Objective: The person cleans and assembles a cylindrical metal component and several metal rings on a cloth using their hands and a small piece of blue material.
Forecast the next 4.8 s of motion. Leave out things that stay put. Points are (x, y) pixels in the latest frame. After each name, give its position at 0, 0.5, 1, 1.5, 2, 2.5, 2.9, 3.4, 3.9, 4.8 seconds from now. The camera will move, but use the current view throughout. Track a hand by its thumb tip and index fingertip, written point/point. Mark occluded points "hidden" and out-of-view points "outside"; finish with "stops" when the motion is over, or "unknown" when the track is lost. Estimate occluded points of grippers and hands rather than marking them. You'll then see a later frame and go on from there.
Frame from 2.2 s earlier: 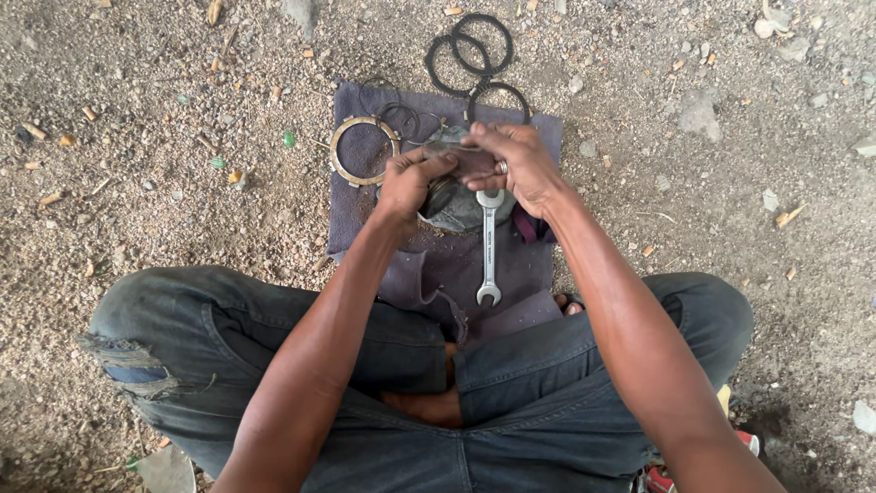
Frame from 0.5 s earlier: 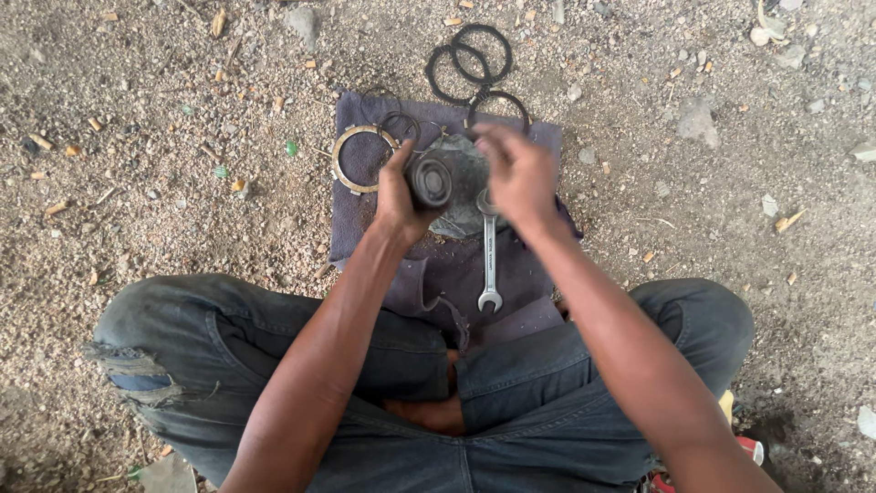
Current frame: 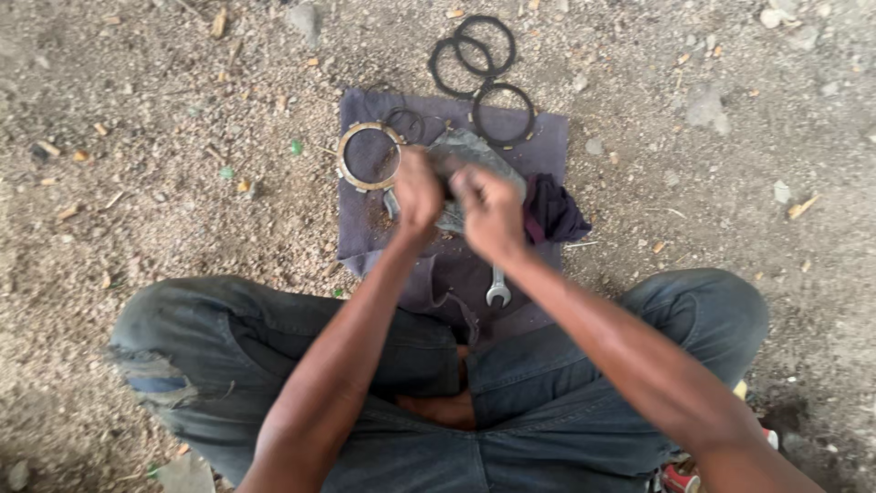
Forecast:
cylindrical metal piston: (442, 178) (430, 178) (441, 172) (441, 177) (436, 179) (442, 177) (416, 166) (417, 161) (417, 180) (434, 181)
small piece of blue sandpaper: (452, 167) (439, 159) (442, 149) (445, 153) (447, 165) (450, 158) (430, 168) (419, 167) (425, 170) (437, 161)
left hand: (414, 152)/(429, 158) (403, 143)/(412, 156) (417, 153)/(421, 156) (418, 156)/(419, 162) (409, 155)/(412, 156) (417, 149)/(424, 157) (392, 136)/(413, 155) (397, 142)/(421, 159) (391, 140)/(414, 165) (414, 153)/(427, 163)
right hand: (458, 171)/(453, 159) (446, 167)/(440, 153) (446, 160)/(438, 153) (448, 164)/(440, 166) (448, 169)/(438, 165) (452, 163)/(442, 156) (446, 181)/(437, 167) (443, 184)/(436, 171) (445, 175)/(442, 182) (447, 175)/(438, 169)

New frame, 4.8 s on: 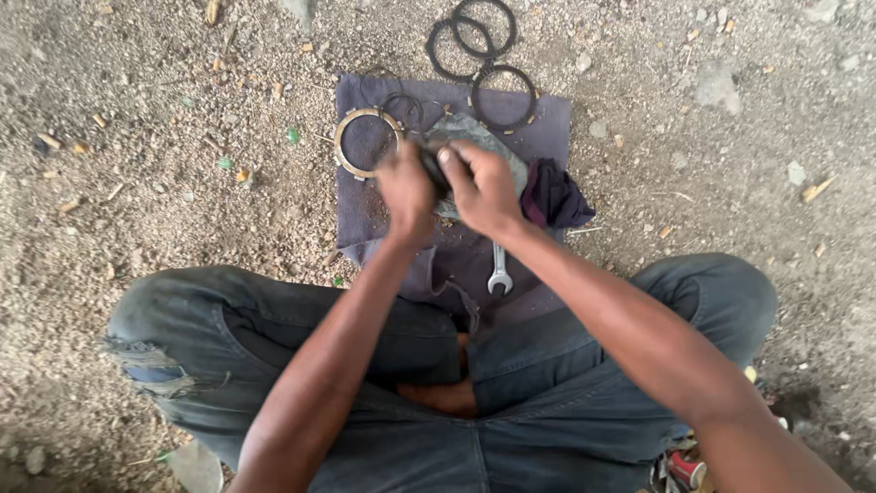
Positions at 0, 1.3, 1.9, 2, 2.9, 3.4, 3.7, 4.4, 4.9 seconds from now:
cylindrical metal piston: (430, 168) (411, 164) (414, 174) (432, 202) (430, 197) (435, 187) (438, 186) (433, 190) (439, 195)
small piece of blue sandpaper: (430, 148) (403, 183) (407, 180) (410, 155) (410, 154) (413, 158) (421, 147) (417, 161) (418, 168)
left hand: (408, 141)/(421, 151) (394, 132)/(419, 152) (398, 146)/(421, 156) (415, 153)/(441, 159) (414, 151)/(445, 159) (424, 138)/(454, 157) (432, 146)/(459, 165) (425, 151)/(448, 169) (425, 150)/(450, 167)
right hand: (440, 162)/(432, 156) (430, 201)/(414, 185) (426, 195)/(414, 172) (426, 184)/(414, 151) (428, 170)/(415, 149) (437, 174)/(423, 168) (437, 174)/(423, 168) (445, 189)/(422, 172) (449, 179)/(422, 182)

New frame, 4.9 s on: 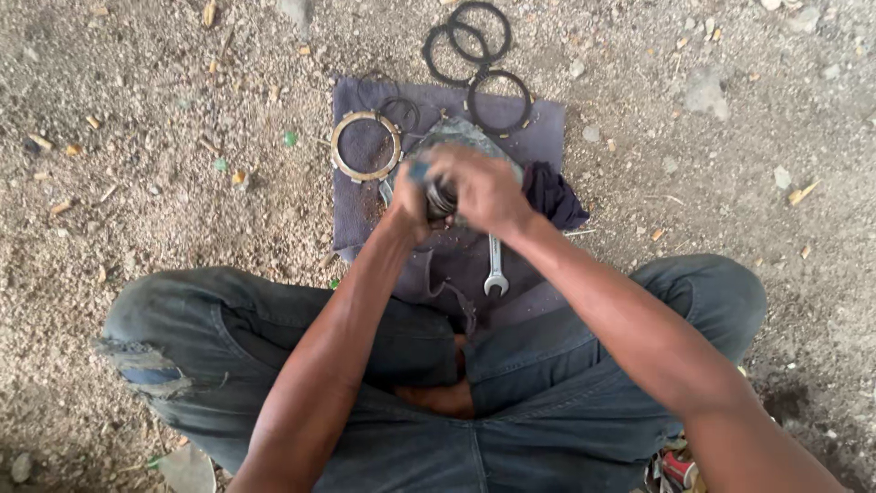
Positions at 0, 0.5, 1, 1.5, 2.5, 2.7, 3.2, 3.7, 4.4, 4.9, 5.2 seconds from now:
cylindrical metal piston: (439, 199) (448, 197) (435, 197) (450, 201) (429, 189) (420, 187) (436, 183) (440, 187) (421, 168) (414, 167) (411, 160)
small piece of blue sandpaper: (420, 171) (431, 157) (413, 178) (427, 168) (421, 156) (410, 175) (427, 155) (425, 151) (424, 163) (421, 163) (417, 159)
left hand: (426, 154)/(451, 171) (434, 161)/(459, 176) (423, 147)/(448, 161) (432, 156)/(461, 177) (410, 163)/(431, 158) (412, 155)/(434, 153) (416, 153)/(429, 166) (417, 150)/(438, 149) (402, 147)/(434, 141) (397, 144)/(420, 138) (391, 140)/(418, 133)
right hand: (451, 182)/(425, 185) (463, 179)/(438, 172) (453, 189)/(427, 184) (472, 172)/(441, 166) (429, 184)/(419, 168) (434, 187)/(418, 171) (442, 170)/(430, 149) (441, 165)/(422, 145) (458, 179)/(424, 162) (442, 183)/(428, 162) (440, 179)/(427, 157)

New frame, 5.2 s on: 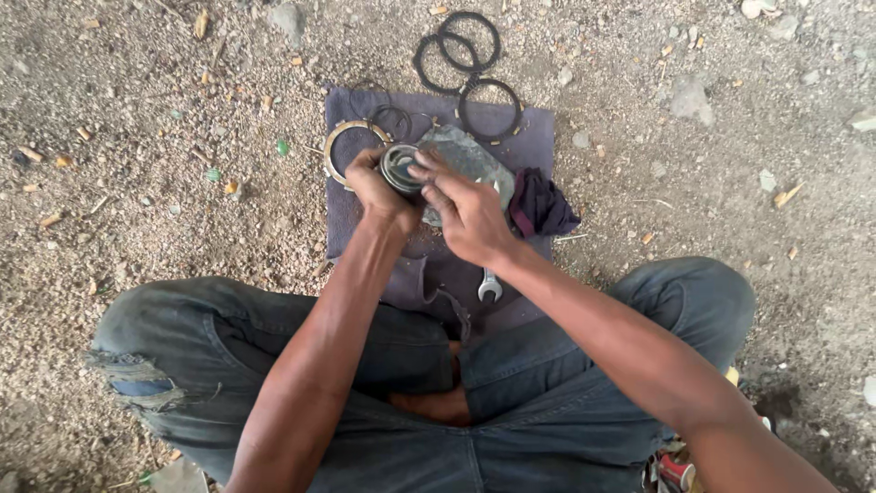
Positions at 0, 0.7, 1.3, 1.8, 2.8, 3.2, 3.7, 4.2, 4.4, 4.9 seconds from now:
cylindrical metal piston: (402, 170) (423, 186) (422, 184) (428, 188) (419, 199) (416, 195) (422, 203) (427, 193) (412, 190) (411, 186)
small piece of blue sandpaper: (408, 168) (428, 155) (427, 152) (436, 152) (409, 176) (415, 176) (408, 172) (423, 163) (409, 181) (421, 182)
left hand: (382, 150)/(409, 142) (395, 165)/(415, 160) (391, 161)/(412, 161) (400, 162)/(425, 160) (399, 175)/(414, 174) (396, 164)/(409, 168) (400, 171)/(417, 167) (407, 166)/(421, 169) (400, 161)/(412, 166) (398, 159)/(406, 169)
right hand: (431, 188)/(418, 166) (441, 174)/(431, 157) (441, 178)/(436, 170) (441, 167)/(436, 154) (425, 192)/(424, 194) (430, 190)/(435, 192) (429, 188)/(434, 191) (437, 184)/(441, 182) (431, 186)/(434, 184) (433, 191)/(437, 189)

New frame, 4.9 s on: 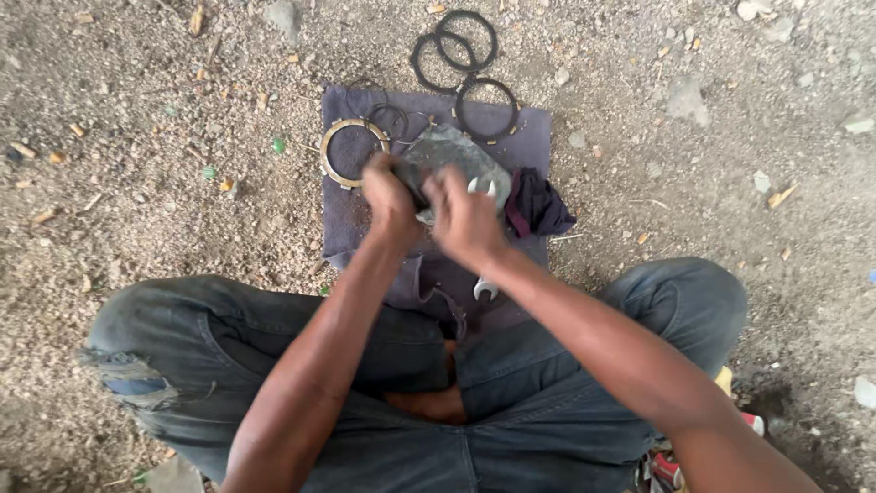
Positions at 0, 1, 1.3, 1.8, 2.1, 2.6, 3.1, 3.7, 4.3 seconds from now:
cylindrical metal piston: (408, 183) (414, 180) (420, 178) (409, 171) (396, 165) (406, 164) (407, 168) (430, 192) (419, 202)
small piece of blue sandpaper: (418, 179) (432, 181) (436, 178) (424, 178) (419, 181) (432, 186) (433, 184) (420, 163) (406, 174)
left hand: (394, 157)/(402, 167) (396, 151)/(406, 160) (399, 150)/(406, 155) (389, 139)/(397, 150) (372, 137)/(376, 148) (387, 142)/(388, 148) (391, 145)/(391, 153) (402, 164)/(420, 162) (396, 163)/(420, 161)
right hand: (429, 189)/(433, 187) (437, 193)/(443, 200) (439, 176)/(443, 185) (438, 180)/(444, 188) (437, 182)/(441, 189) (450, 175)/(450, 191) (455, 174)/(453, 187) (442, 168)/(436, 161) (425, 185)/(422, 174)

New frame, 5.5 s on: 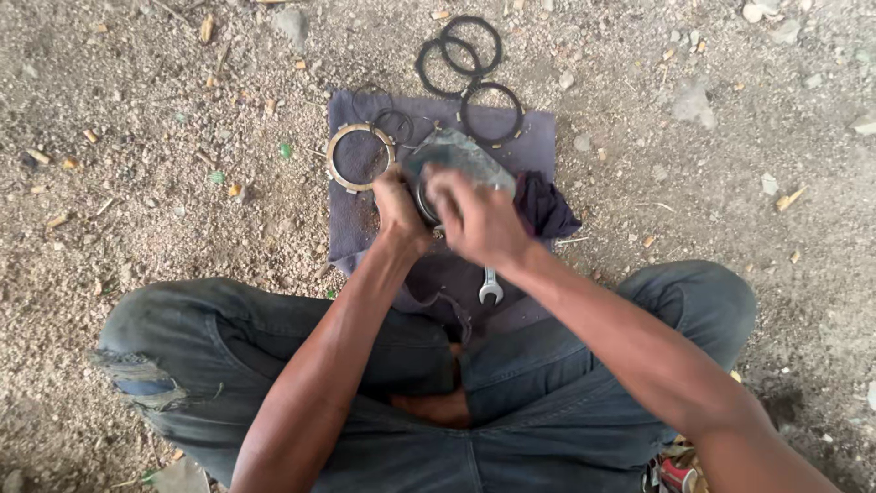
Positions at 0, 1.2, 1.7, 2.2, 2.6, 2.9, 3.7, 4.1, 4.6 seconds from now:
cylindrical metal piston: (426, 200) (429, 191) (423, 186) (419, 191) (421, 191) (424, 193) (451, 192) (413, 172) (409, 175)
small piece of blue sandpaper: (419, 173) (463, 157) (404, 201) (407, 189) (423, 176) (426, 157) (466, 165) (432, 175) (430, 187)
left hand: (410, 167)/(419, 169) (410, 162)/(427, 163) (400, 157)/(419, 160) (405, 167)/(422, 173) (400, 168)/(421, 166) (407, 161)/(420, 164) (436, 165)/(434, 167) (396, 140)/(399, 155) (397, 146)/(396, 158)
right hand: (432, 187)/(433, 183) (471, 156)/(473, 151) (428, 208)/(433, 204) (426, 191)/(429, 185) (435, 194)/(436, 187) (436, 179)/(440, 172) (466, 176)/(470, 179) (450, 187)/(452, 188) (444, 197)/(444, 199)

